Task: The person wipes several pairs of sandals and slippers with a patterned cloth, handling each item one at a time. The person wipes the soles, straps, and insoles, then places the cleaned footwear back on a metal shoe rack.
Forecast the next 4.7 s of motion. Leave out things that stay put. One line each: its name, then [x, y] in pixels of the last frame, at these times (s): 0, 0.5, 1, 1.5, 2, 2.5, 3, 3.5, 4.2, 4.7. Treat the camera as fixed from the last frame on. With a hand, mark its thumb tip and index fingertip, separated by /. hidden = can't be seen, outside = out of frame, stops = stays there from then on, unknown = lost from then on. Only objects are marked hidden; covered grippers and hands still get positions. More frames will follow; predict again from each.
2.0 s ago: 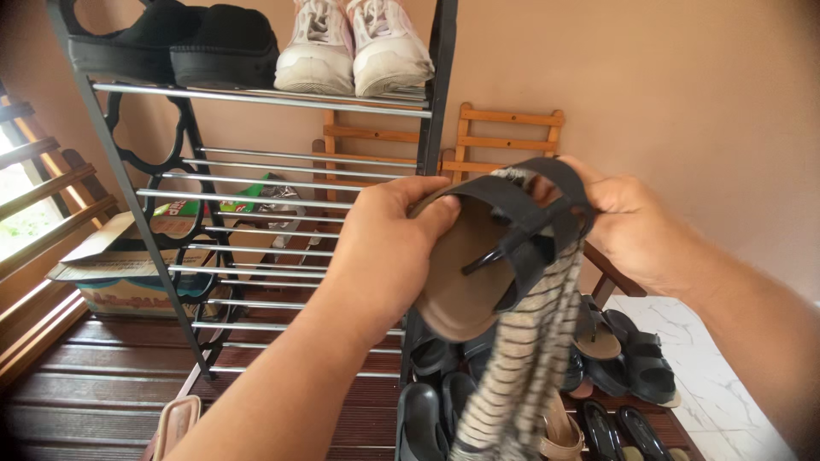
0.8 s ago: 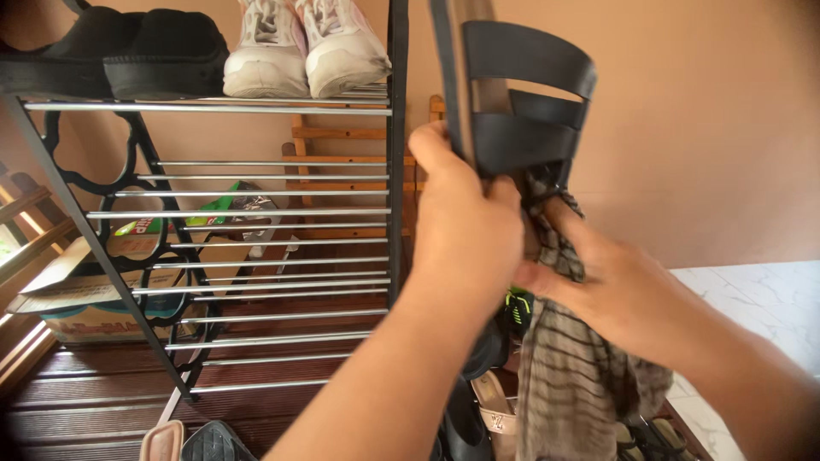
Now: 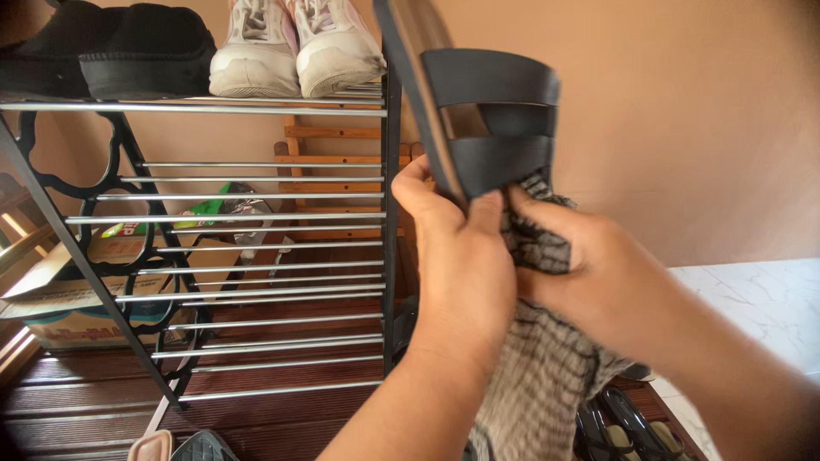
black strappy sandal with brown insole: [480, 115] [560, 93] [516, 271] [536, 278] [501, 271] [437, 199] [479, 196] [424, 115] [478, 143] [457, 156]
grey and black striped cloth: [545, 346] [608, 288] [610, 294] [639, 286] [590, 200] [546, 270] [502, 288] [459, 275] [521, 312] [486, 261]
left hand: [483, 194]/[441, 163] [302, 105]/[448, 147] [471, 208]/[557, 278] [474, 197]/[609, 292] [452, 194]/[531, 278] [389, 145]/[473, 175] [443, 150]/[464, 216] [374, 85]/[463, 137] [429, 127]/[466, 186] [406, 118]/[461, 185]
right hand: [481, 275]/[461, 204] [697, 112]/[645, 122] [629, 159]/[578, 170] [685, 129]/[603, 150] [576, 150]/[550, 171] [608, 144]/[563, 142] [592, 94]/[532, 103] [553, 136]/[426, 142] [571, 45]/[484, 116] [565, 108]/[437, 119]

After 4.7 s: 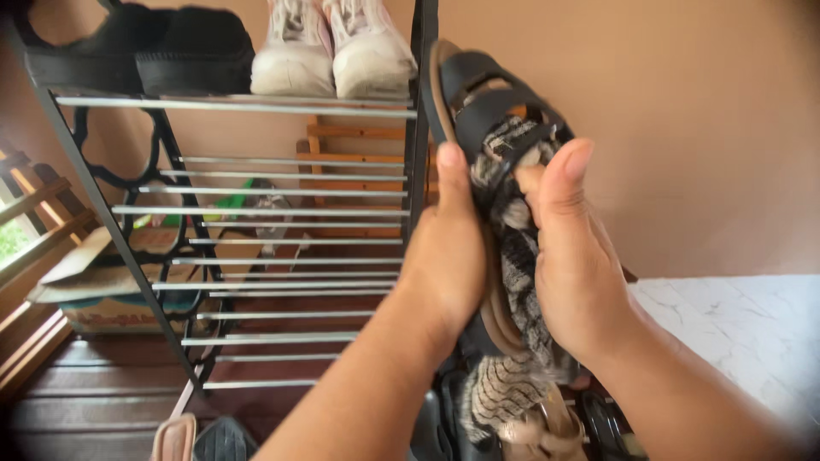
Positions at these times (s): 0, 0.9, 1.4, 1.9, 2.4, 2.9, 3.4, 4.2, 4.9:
black strappy sandal with brown insole: [484, 179] [480, 239] [536, 250] [549, 277] [548, 295] [519, 279] [514, 261] [486, 220] [497, 255]
grey and black striped cloth: [515, 275] [569, 266] [592, 191] [605, 172] [581, 176] [489, 224] [573, 237] [501, 335] [508, 369]
left hand: [443, 145]/[485, 205] [428, 180]/[514, 237] [483, 190]/[564, 279] [505, 209]/[582, 302] [510, 216]/[518, 287] [484, 228]/[485, 279] [473, 217]/[478, 270] [445, 177]/[475, 214] [460, 205]/[504, 240]
right hand: [592, 147]/[471, 147] [644, 121]/[633, 118] [628, 133]/[584, 150] [642, 120]/[597, 114] [592, 128]/[557, 114] [490, 177]/[468, 135] [567, 130]/[506, 132] [587, 184]/[524, 166] [586, 190]/[533, 204]

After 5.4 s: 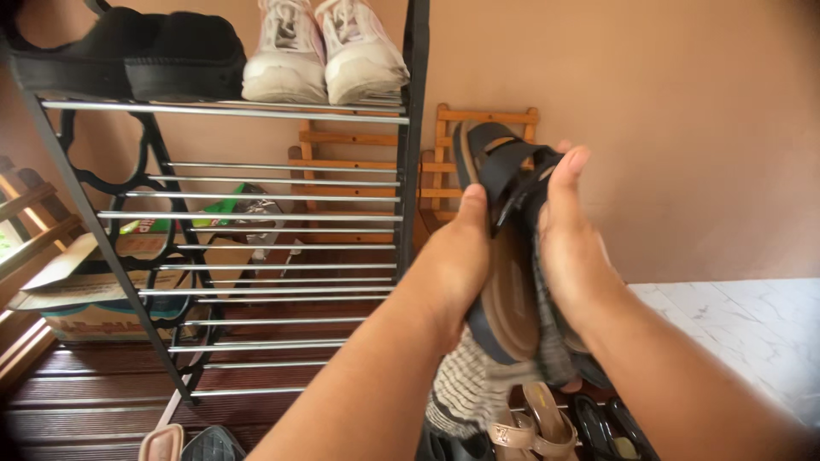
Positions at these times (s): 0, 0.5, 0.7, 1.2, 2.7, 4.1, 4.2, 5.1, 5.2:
black strappy sandal with brown insole: [502, 237] [502, 280] [486, 305] [484, 314] [344, 288] [216, 203] [207, 194] [158, 176] [163, 183]
grey and black striped cloth: [493, 365] [544, 350] [527, 378] [534, 398] [419, 409] [325, 378] [324, 387] [333, 378] [334, 374]
left hand: [471, 180]/[490, 222] [464, 223]/[496, 261] [445, 240]/[494, 273] [460, 260]/[488, 301] [349, 340]/[374, 346] [241, 227]/[205, 225] [232, 223]/[199, 215] [150, 209]/[136, 215] [152, 229]/[141, 238]
right hand: [585, 150]/[542, 138] [612, 191]/[524, 177] [576, 216]/[505, 205] [544, 266]/[537, 229] [428, 326]/[407, 332] [320, 279]/[350, 206] [326, 283]/[349, 208] [327, 289]/[343, 215] [316, 280]/[341, 212]

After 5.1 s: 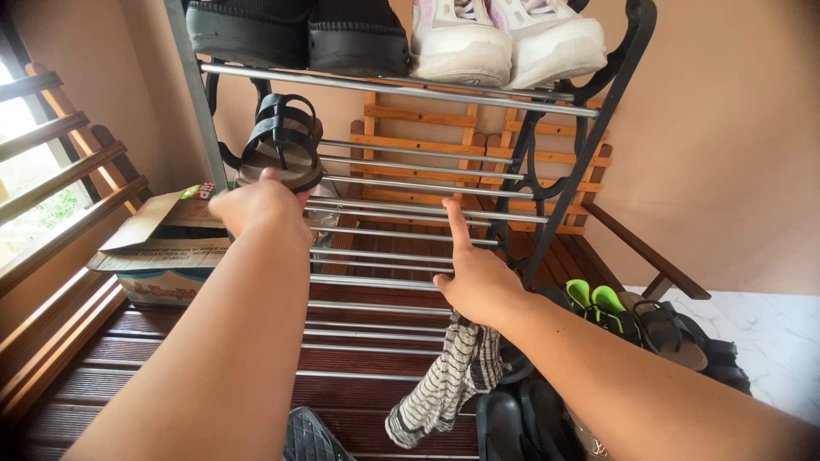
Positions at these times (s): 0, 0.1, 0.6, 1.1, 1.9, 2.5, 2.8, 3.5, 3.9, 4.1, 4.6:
black strappy sandal with brown insole: [282, 145] [231, 121] stops
black strappy sandal with brown insole: [666, 333] [666, 333] hidden hidden [591, 289] [622, 287] [701, 300] [737, 382] outside outside outside
grey and black striped cloth: [451, 378] [454, 373] [507, 332] [633, 379] [704, 350] [701, 342] [733, 315] [695, 369] [697, 410] [711, 369] [669, 365]
left hand: [259, 180]/[236, 186] [262, 202]/[243, 211] [493, 307]/[465, 319] [668, 274]/[636, 290] [580, 316]/[576, 323] [614, 307]/[614, 305] [669, 325]/[652, 309] [572, 351]/[577, 319] [597, 456]/[610, 352] [643, 444]/[637, 338] [559, 370]/[559, 319]
right hand: [441, 282]/[460, 202] [432, 271]/[458, 198] [569, 230]/[557, 209] [669, 308]/[622, 312] [718, 307]/[698, 315] [711, 297]/[709, 296] [760, 271]/[758, 266] [735, 281]/[734, 264] [700, 264]/[690, 245] [702, 240]/[695, 221] [675, 263]/[668, 216]

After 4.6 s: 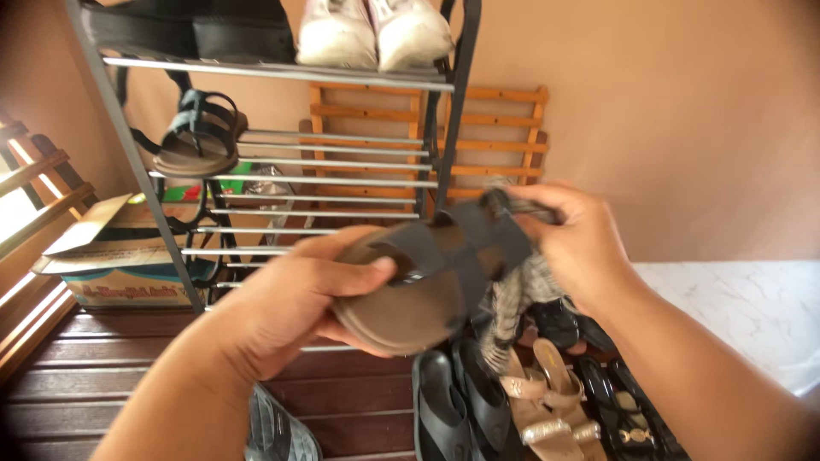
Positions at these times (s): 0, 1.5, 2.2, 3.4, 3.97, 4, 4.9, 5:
black strappy sandal with brown insole: [433, 275] [535, 239] [477, 242] [422, 235] [465, 238] [478, 235] stops
grey and black striped cloth: [519, 288] [590, 261] [600, 137] [478, 212] [504, 177] [513, 167] [557, 225] [566, 229]
left hand: [390, 263]/[414, 247] [470, 240]/[474, 209] [458, 232]/[442, 218] [420, 191]/[398, 190] [439, 192]/[416, 189] [447, 194]/[423, 189] [445, 189]/[431, 193] [441, 183]/[429, 191]
right hand: [517, 218]/[513, 187] [572, 190]/[569, 166] [511, 225]/[489, 196] [507, 240]/[471, 235] [493, 185]/[465, 169] [489, 172]/[467, 153] [523, 187]/[504, 174] [521, 193]/[500, 181]

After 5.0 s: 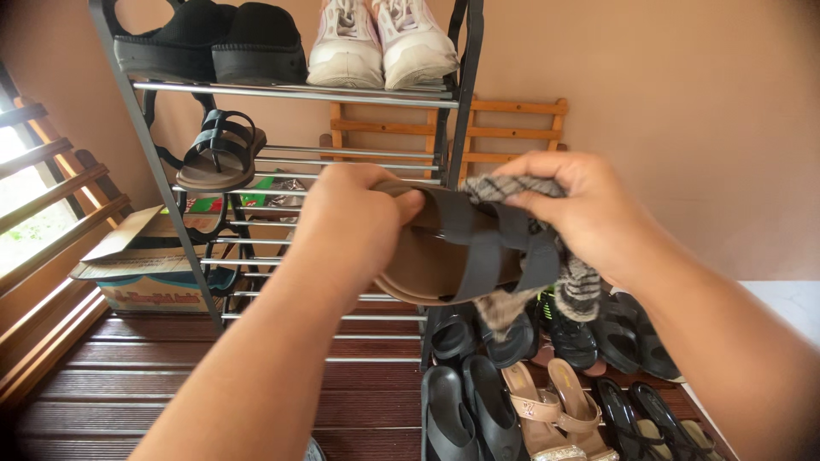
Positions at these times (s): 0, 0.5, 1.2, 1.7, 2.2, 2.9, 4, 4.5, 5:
black strappy sandal with brown insole: [464, 246] [452, 236] [464, 243] [444, 243] [452, 245] [462, 200] [446, 224] [498, 228] [467, 243]
grey and black striped cloth: [553, 237] [546, 221] [501, 193] [500, 201] [509, 237] [580, 182] [573, 219] [588, 184] [564, 258]
left hand: [421, 191]/[412, 199] [409, 176]/[400, 187] [420, 192]/[405, 194] [400, 201]/[387, 202] [403, 191]/[393, 194] [364, 208]/[368, 210] [356, 202]/[370, 206] [432, 222]/[424, 215] [405, 226]/[403, 212]
right hand: [507, 200]/[487, 188] [526, 196]/[509, 172] [482, 194]/[455, 175] [490, 204]/[473, 186] [520, 202]/[518, 176] [611, 158]/[611, 150] [612, 167]/[611, 145] [596, 180]/[582, 149] [583, 186]/[592, 177]

